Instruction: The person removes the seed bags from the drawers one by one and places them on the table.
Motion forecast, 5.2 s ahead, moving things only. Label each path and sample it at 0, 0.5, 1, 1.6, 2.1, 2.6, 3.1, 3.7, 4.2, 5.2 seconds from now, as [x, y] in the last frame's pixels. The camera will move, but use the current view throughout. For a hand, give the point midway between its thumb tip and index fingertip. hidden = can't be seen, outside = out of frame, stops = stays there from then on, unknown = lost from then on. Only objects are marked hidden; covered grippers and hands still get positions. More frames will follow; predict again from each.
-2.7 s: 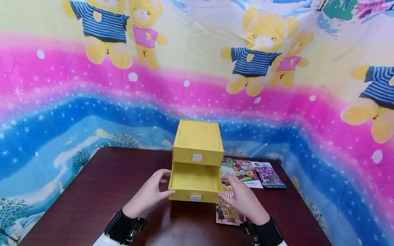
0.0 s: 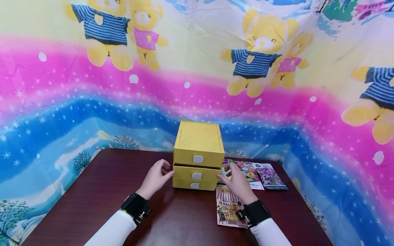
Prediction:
yellow plastic drawer with white handle: [195, 185] [195, 185] [195, 185] [195, 185] [195, 185] [192, 183] [192, 184] [193, 188] [193, 193] [192, 203]
right hand: [221, 174] [221, 171] [221, 171] [213, 178] [194, 190] [193, 189] [192, 191] [192, 199] [191, 207] [191, 221]

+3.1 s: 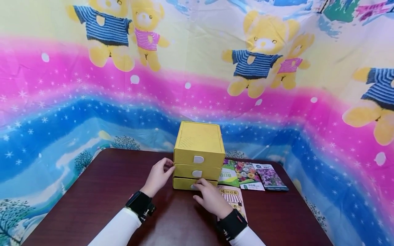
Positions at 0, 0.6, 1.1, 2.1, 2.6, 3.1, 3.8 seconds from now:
yellow plastic drawer with white handle: [192, 184] [194, 188] [194, 194] [192, 203] [191, 209] [191, 211] [193, 216]
right hand: [193, 192] [192, 199] [191, 207] [191, 221] [192, 228] [191, 233] [190, 222]

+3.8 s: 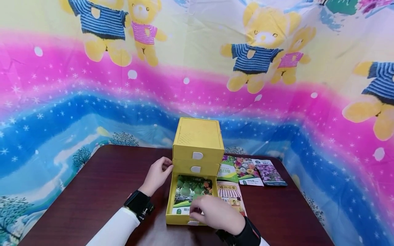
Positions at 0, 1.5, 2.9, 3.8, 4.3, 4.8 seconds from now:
green vegetable seed packet: [190, 193] [187, 198] [189, 187] [220, 174] [250, 174] [258, 183]
right hand: [189, 217] [190, 209] [196, 192] [234, 175] [262, 176] [272, 184]

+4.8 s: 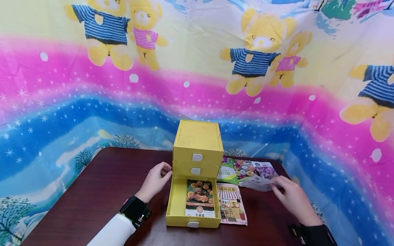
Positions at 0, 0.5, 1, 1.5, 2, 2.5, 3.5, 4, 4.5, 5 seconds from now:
green vegetable seed packet: [256, 183] [258, 189] [258, 197] [256, 203] stops
right hand: [271, 186] [272, 194] [272, 208] [268, 221] [267, 225] [262, 217] [208, 198] [200, 209] stops

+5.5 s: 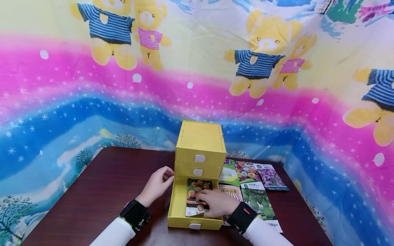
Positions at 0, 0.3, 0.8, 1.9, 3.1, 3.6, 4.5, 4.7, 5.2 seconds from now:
orange marigold seed packet: [198, 197] [199, 195] [199, 189] [234, 175] [285, 196] [285, 202] [284, 209] stops
right hand: [200, 210] [202, 209] [206, 197] [247, 176] [297, 200] [299, 212] [297, 225] [298, 227] [291, 221]

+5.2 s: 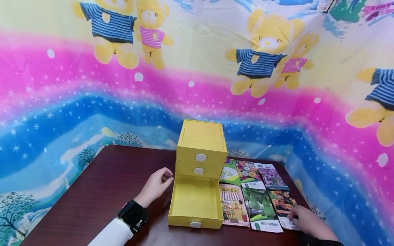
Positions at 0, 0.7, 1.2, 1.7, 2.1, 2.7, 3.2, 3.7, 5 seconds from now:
yellow plastic drawer with white handle: [196, 206] [196, 206] [196, 206] [196, 206] [195, 206] [196, 206] [196, 205] [196, 202] [196, 191]
left hand: [173, 178] [176, 184] [175, 192] [178, 198] [180, 204] [180, 205] [178, 201] [177, 197] [175, 184]
right hand: [292, 220] [236, 192] [210, 202] [208, 206] [207, 208] [209, 209] [213, 205] [215, 201] [216, 186]

